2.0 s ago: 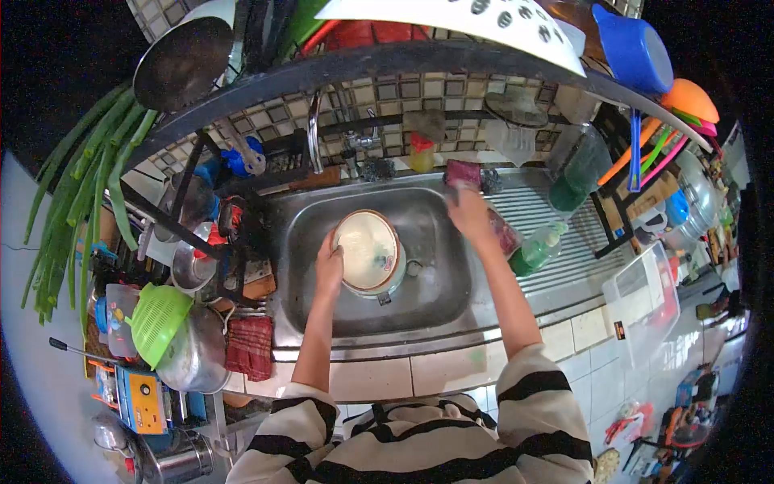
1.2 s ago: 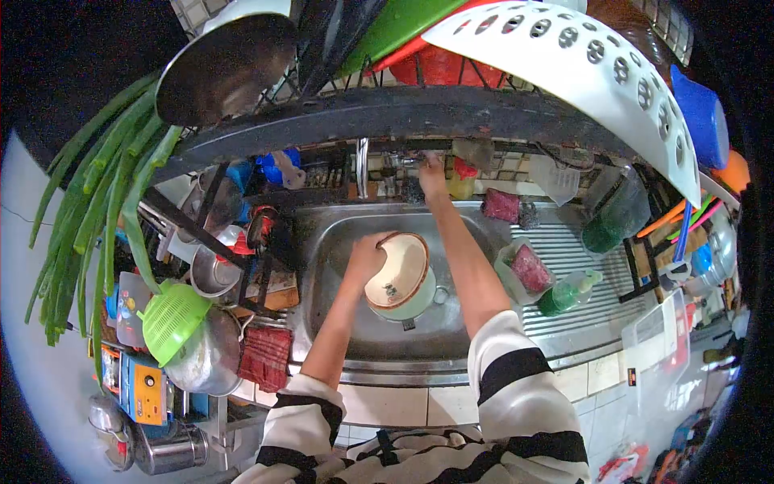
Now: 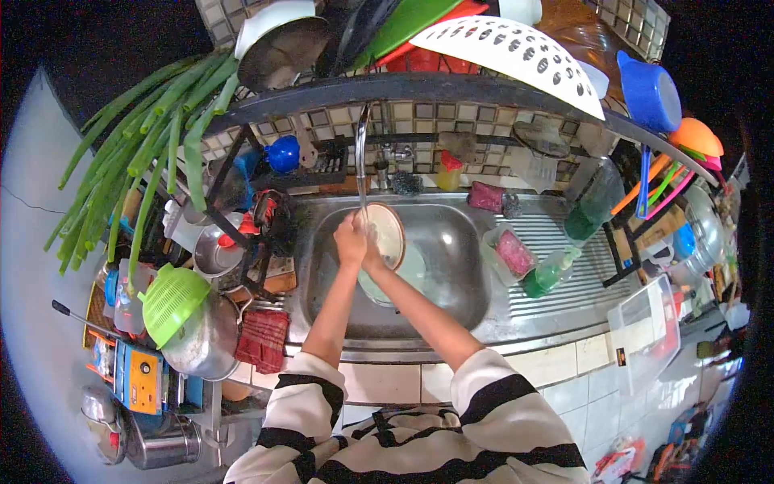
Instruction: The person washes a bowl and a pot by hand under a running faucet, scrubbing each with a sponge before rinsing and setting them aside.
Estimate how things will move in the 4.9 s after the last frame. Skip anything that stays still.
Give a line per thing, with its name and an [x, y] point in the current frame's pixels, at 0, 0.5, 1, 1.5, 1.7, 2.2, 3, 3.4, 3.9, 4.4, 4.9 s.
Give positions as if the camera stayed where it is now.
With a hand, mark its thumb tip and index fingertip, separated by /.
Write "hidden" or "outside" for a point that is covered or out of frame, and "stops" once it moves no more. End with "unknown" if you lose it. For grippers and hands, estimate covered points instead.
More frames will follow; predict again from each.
cream ceramic bowl with brown rim: [381, 236] [361, 246] [373, 230] [364, 229] [365, 232] [356, 251] [391, 245] [372, 254] [365, 258] [378, 249] [384, 257]
left hand: [358, 219]/[358, 210] [335, 241]/[343, 239] [347, 239]/[364, 236] [349, 240]/[364, 226] [353, 247]/[368, 238] [349, 262]/[367, 258] [353, 235]/[359, 234] [352, 234]/[360, 236] [333, 242]/[346, 240] [346, 245]/[356, 241] [362, 233]/[371, 237]
right hand: [354, 237]/[365, 217] [361, 277]/[364, 268] [349, 227]/[361, 230] [371, 224]/[385, 206] [379, 207]/[382, 208] [338, 209]/[348, 219] [419, 220]/[412, 230] [379, 226]/[378, 227] [344, 235]/[346, 234] [395, 215]/[397, 228] [402, 225]/[407, 242]

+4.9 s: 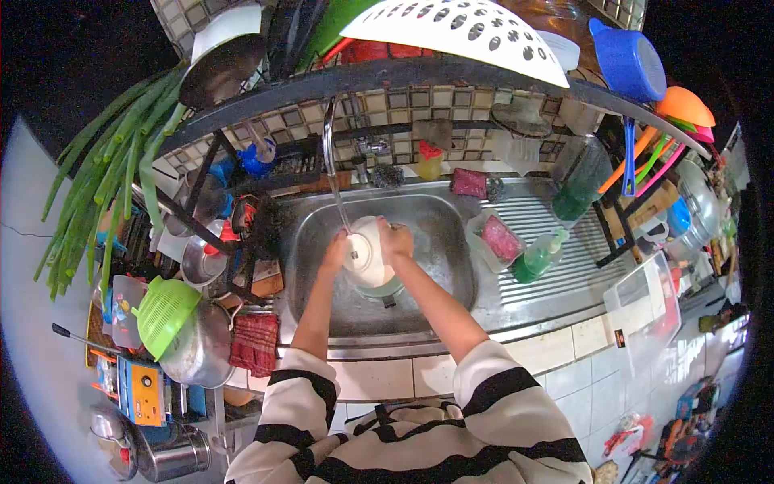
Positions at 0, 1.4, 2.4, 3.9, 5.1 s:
cream ceramic bowl with brown rim: [368, 252] [348, 258] [353, 255] [341, 234] [369, 240]
left hand: [345, 230]/[354, 233] [321, 241]/[329, 233] [326, 248]/[333, 237] [309, 237]/[341, 232] [340, 226]/[344, 220]
right hand: [382, 218]/[389, 235] [324, 228]/[333, 218] [345, 237]/[355, 248] [328, 198]/[344, 209] [383, 205]/[387, 223]

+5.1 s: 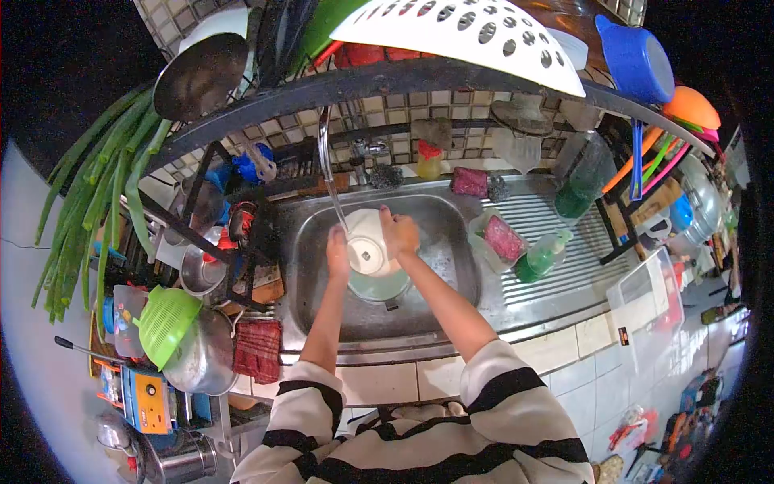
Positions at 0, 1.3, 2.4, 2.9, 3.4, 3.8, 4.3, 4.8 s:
cream ceramic bowl with brown rim: [369, 243] [353, 257] [365, 254] [330, 250] [347, 255] [354, 256] stops
left hand: [340, 230]/[343, 223] [324, 238]/[333, 248] [339, 230]/[340, 231] [306, 242]/[314, 240] [322, 246]/[330, 244] [328, 243]/[335, 245] [330, 241]/[337, 243] [331, 241]/[339, 237]
right hand: [383, 208]/[387, 226] [340, 225]/[350, 229] [398, 221]/[394, 239] [336, 227]/[341, 217] [329, 219]/[342, 209] [361, 180]/[382, 141] [366, 169]/[381, 135] [329, 212]/[341, 215]

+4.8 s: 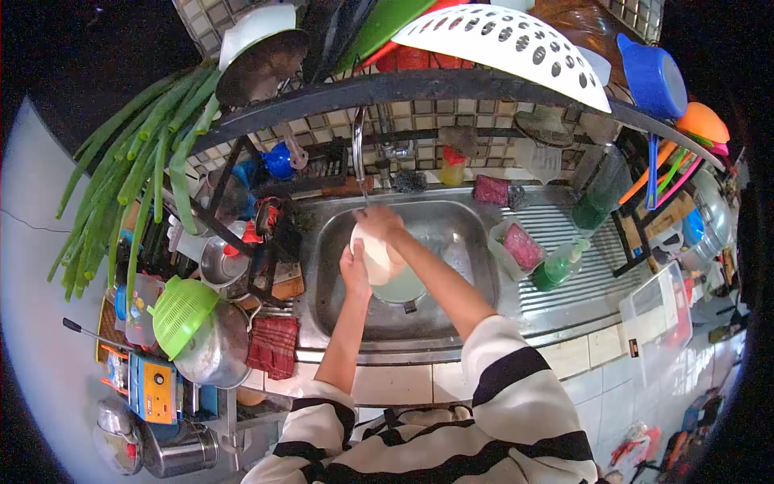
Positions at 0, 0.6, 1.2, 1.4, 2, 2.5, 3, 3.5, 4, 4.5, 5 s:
cream ceramic bowl with brown rim: [377, 252] [380, 240] [383, 234] [363, 233] [370, 237] [394, 240] [371, 238] [370, 247] [377, 245] [384, 241] [364, 247]
left hand: [357, 240]/[364, 237] [344, 235]/[355, 229] [362, 227]/[368, 220] [352, 223]/[355, 216] [349, 232]/[352, 225] [388, 215]/[385, 206] [352, 224]/[361, 223] [353, 230]/[359, 233] [339, 233]/[351, 229] [351, 221]/[359, 222] [323, 237]/[336, 233]
right hand: [354, 212]/[365, 216] [399, 205]/[396, 219] [415, 213]/[404, 219] [377, 203]/[379, 201] [363, 205]/[369, 208] [412, 205]/[415, 221] [393, 204]/[390, 206] [347, 223]/[354, 212] [395, 206]/[393, 220] [407, 203]/[402, 221] [376, 209]/[367, 222]

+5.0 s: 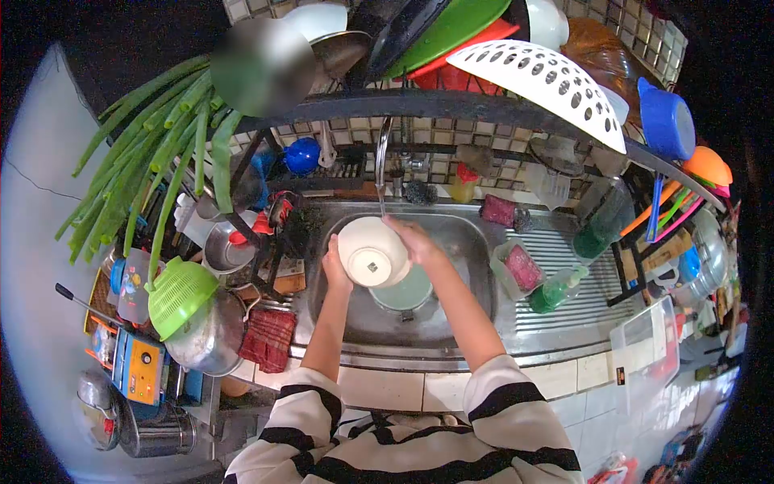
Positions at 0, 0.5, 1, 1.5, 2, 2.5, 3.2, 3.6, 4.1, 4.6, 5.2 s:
cream ceramic bowl with brown rim: [373, 252] [387, 257] [372, 245] [366, 247] [364, 273] [354, 271] [356, 266] [355, 265] [356, 265] [354, 266] [377, 278]
pink sponge: [522, 267] [522, 267] [522, 259] [522, 266] [405, 281] [371, 286] [372, 283] [369, 290] [363, 296] [370, 289] [346, 266]
left hand: [333, 237]/[345, 234] [362, 267]/[380, 255] [353, 259]/[343, 226] [346, 261]/[341, 229] [351, 287]/[337, 260] [340, 284]/[325, 260] [342, 276]/[329, 252] [338, 276]/[327, 251] [335, 274]/[324, 252] [338, 281]/[326, 255] [353, 286]/[343, 265]
right hand: [388, 216]/[378, 227] [399, 257]/[406, 258] [519, 262]/[518, 253] [530, 253]/[532, 247] [421, 287]/[414, 268] [388, 303]/[373, 290] [391, 302]/[375, 285] [389, 308]/[374, 290] [377, 317]/[363, 300] [378, 312]/[369, 294] [358, 274]/[354, 269]

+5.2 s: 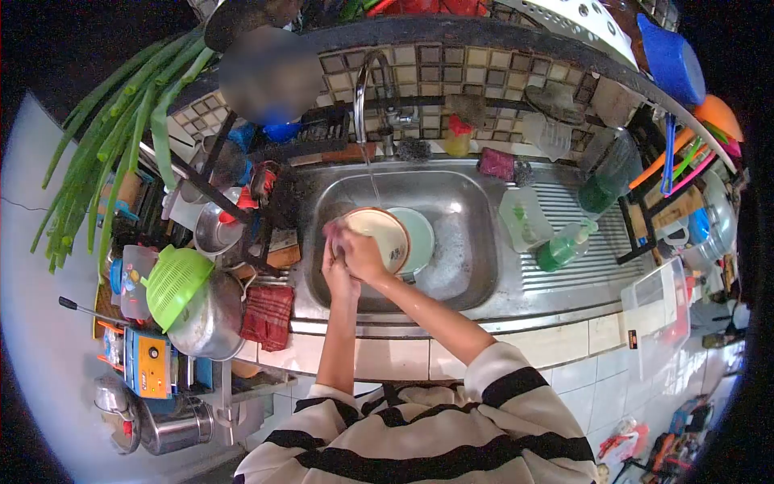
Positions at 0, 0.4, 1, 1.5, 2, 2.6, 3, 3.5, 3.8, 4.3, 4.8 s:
cream ceramic bowl with brown rim: [371, 242] [357, 250] [341, 258] [346, 246] [351, 246] [367, 233] [365, 238] [380, 231] [377, 224] [357, 211] [360, 201]
pink sponge: [335, 232] [351, 214] [376, 250] [385, 252] [388, 244] [376, 262] [412, 225] [521, 197] [524, 220] stops
left hand: [346, 252]/[334, 232] [341, 263]/[325, 230] [325, 273]/[311, 240] [331, 261]/[313, 232] [336, 261]/[319, 231] [348, 249]/[333, 220] [346, 253]/[331, 224] [355, 244]/[359, 229] [358, 230]/[360, 224] [345, 225]/[356, 216] [352, 221]/[362, 207]
right hand: [350, 240]/[345, 234] [359, 222]/[360, 203] [377, 273]/[369, 272] [375, 263]/[372, 254] [391, 262]/[379, 247] [392, 288]/[376, 266] [426, 241]/[413, 221] [529, 206]/[529, 193] [411, 219]/[412, 214] [363, 185]/[365, 197] [369, 169]/[373, 160]

